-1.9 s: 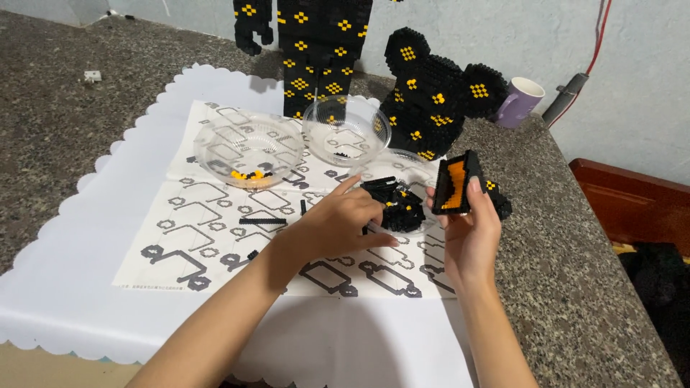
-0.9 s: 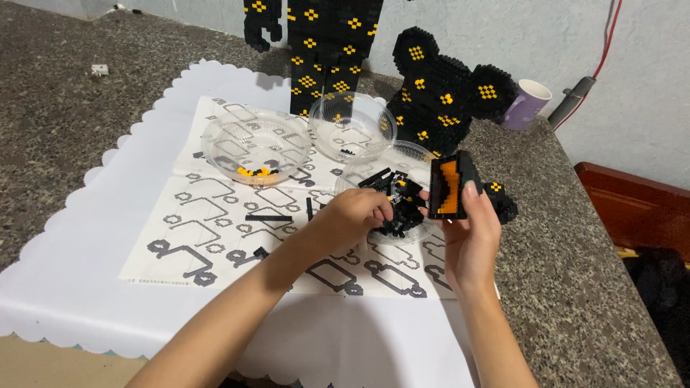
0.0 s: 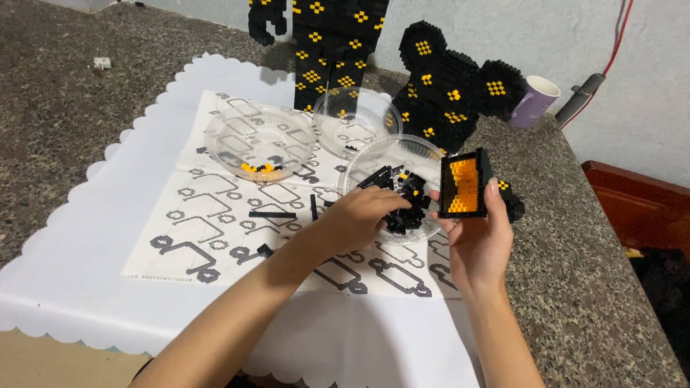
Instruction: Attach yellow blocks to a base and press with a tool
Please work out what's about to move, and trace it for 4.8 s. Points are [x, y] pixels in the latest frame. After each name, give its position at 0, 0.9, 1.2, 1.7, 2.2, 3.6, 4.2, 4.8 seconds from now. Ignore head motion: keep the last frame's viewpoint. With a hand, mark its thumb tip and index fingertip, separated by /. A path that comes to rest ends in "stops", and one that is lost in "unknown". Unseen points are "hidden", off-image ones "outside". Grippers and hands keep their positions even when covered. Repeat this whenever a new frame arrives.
black and yellow block base: [465, 184] [458, 186] [448, 187] [451, 185] [440, 192] [415, 215] [426, 209] [433, 198]
clear plastic bowl of black blocks: [397, 189] [398, 189] [396, 186] [400, 188] [408, 177] stops
left hand: [389, 219]/[410, 206] [402, 237]/[393, 219] [394, 224]/[391, 229] [396, 227]/[402, 223] [385, 162]/[392, 153] [412, 199]/[422, 188] [416, 207]/[424, 191] [427, 216]/[431, 203]
right hand: [494, 181]/[461, 177] [484, 183]/[456, 176] [463, 191]/[454, 170] [460, 191]/[458, 170] [441, 195]/[441, 169] [404, 229]/[435, 180] [416, 222]/[444, 175] [410, 226]/[449, 164]

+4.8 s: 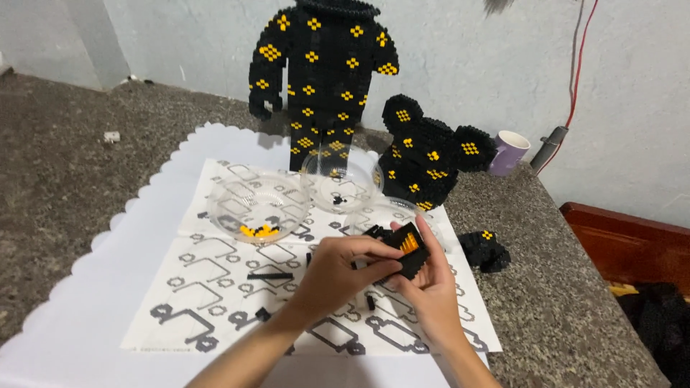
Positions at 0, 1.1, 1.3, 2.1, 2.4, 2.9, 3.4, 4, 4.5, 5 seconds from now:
black and yellow block base: [405, 250] [402, 245] [402, 246] [402, 243] [403, 243] [403, 242] [413, 235] [406, 241] stops
small white plastic hammer: [300, 281] [300, 281] [300, 281] [300, 281] [300, 281] [300, 281] [346, 288] [396, 231] [395, 224] [400, 230]
left hand: [400, 268]/[403, 256] [403, 267]/[405, 264] [402, 268]/[405, 265] [392, 262]/[399, 266] [395, 264]/[398, 266] [376, 236]/[380, 234] [317, 286]/[322, 281] [347, 253]/[359, 257] [355, 250]/[367, 251] [363, 262]/[372, 270]
right hand: [387, 277]/[420, 217] [398, 269]/[417, 211] [395, 267]/[418, 211] [398, 261]/[422, 212] [398, 260]/[422, 212] [396, 261]/[427, 210] [411, 251]/[424, 208] [403, 251]/[408, 230] [404, 251]/[408, 230] [399, 253]/[411, 217]

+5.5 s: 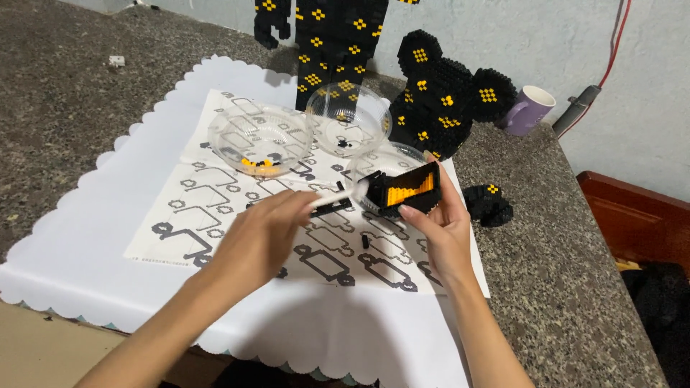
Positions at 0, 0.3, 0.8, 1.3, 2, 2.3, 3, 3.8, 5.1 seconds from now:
black and yellow block base: [411, 190] [414, 187] [415, 190] [424, 188] [422, 188] [469, 178] [467, 177] [463, 178] [412, 183]
small white plastic hammer: [347, 194] [315, 203] [254, 220] stops
left hand: [310, 217]/[327, 205] [283, 235]/[294, 233] [400, 179]/[410, 166] [405, 211]/[416, 185] [410, 221]/[419, 171] [395, 202]/[386, 201] [376, 221]/[394, 204] [378, 222]/[390, 212] [396, 184]/[400, 177]
right hand: [402, 207]/[430, 155] [408, 211]/[429, 166] [429, 199]/[415, 187] [420, 206]/[432, 177] [425, 202]/[433, 176] [478, 186]/[467, 181] [471, 183]/[466, 182] [468, 185]/[463, 183] [411, 206]/[437, 163]

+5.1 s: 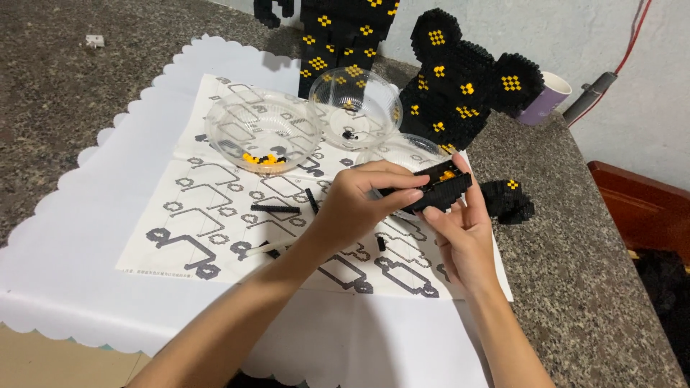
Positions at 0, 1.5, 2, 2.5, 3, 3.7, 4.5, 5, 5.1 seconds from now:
left hand: [422, 191]/[425, 181] [421, 206]/[431, 209] [422, 206]/[430, 210] [419, 206]/[430, 208] [423, 209]/[430, 212] [421, 209]/[427, 214] [412, 213]/[415, 220] [412, 213]/[410, 219] [411, 213]/[407, 220]
right hand: [430, 210]/[458, 161] [425, 215]/[475, 160] [423, 217]/[474, 161] [426, 219]/[475, 164] [423, 219]/[475, 161] [420, 219]/[472, 161] [416, 221]/[465, 161] stops

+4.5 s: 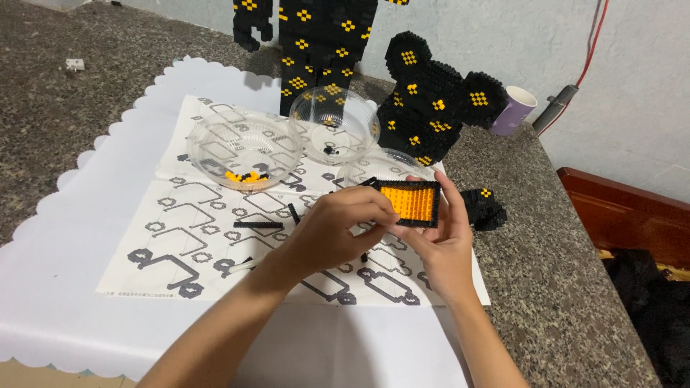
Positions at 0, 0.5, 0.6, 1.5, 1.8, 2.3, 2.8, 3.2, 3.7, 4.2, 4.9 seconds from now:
small white plastic hammer: [244, 266] [244, 266] [244, 266] hidden hidden [321, 249] [363, 169] [364, 164] [375, 193] [368, 172] [377, 187]
left hand: [388, 223]/[391, 230] [389, 224]/[386, 229] [388, 224]/[384, 230] [383, 228]/[377, 229] [378, 196]/[380, 191] [310, 254]/[325, 241] [362, 172]/[372, 168] [361, 168]/[371, 163] [375, 198]/[377, 215] [365, 178]/[367, 211] [377, 191]/[369, 222]
right hand: [394, 231]/[437, 172] [395, 233]/[437, 176] [393, 233]/[435, 174] [382, 239]/[418, 179] [398, 219]/[424, 171] [405, 216]/[424, 174] [398, 222]/[427, 173] [401, 223]/[428, 175] [404, 221]/[425, 177] [403, 224]/[417, 185] [398, 227]/[411, 194]

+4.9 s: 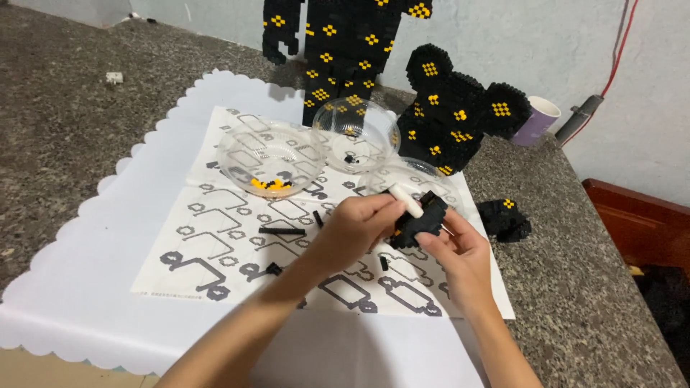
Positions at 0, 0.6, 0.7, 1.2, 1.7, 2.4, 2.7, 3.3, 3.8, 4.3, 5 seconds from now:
black and yellow block base: [419, 221] [417, 220] [417, 219] [417, 221] [418, 219] [423, 217] [445, 212] [434, 242] [418, 220] [421, 211] [422, 211]
small white plastic hammer: [402, 202] [400, 201] [392, 180] [398, 202] [396, 190] [389, 191] [389, 248] [387, 260] stops
left hand: [401, 205]/[392, 235] [400, 203]/[395, 232] [387, 193]/[388, 219] [398, 202]/[386, 230] [392, 200]/[382, 233] [390, 196]/[383, 227] [390, 254]/[381, 256] [425, 234]/[436, 190] [396, 201]/[422, 201] [418, 214]/[422, 187] [427, 229]/[423, 190]
right hand: [419, 240]/[433, 207] [420, 240]/[432, 209] [421, 237]/[433, 208] [418, 238]/[431, 205] [422, 237]/[433, 206] [434, 228]/[432, 203] [492, 214]/[444, 208] [469, 216]/[420, 216] [454, 248]/[418, 209] [452, 240]/[437, 192] [458, 236]/[437, 193]

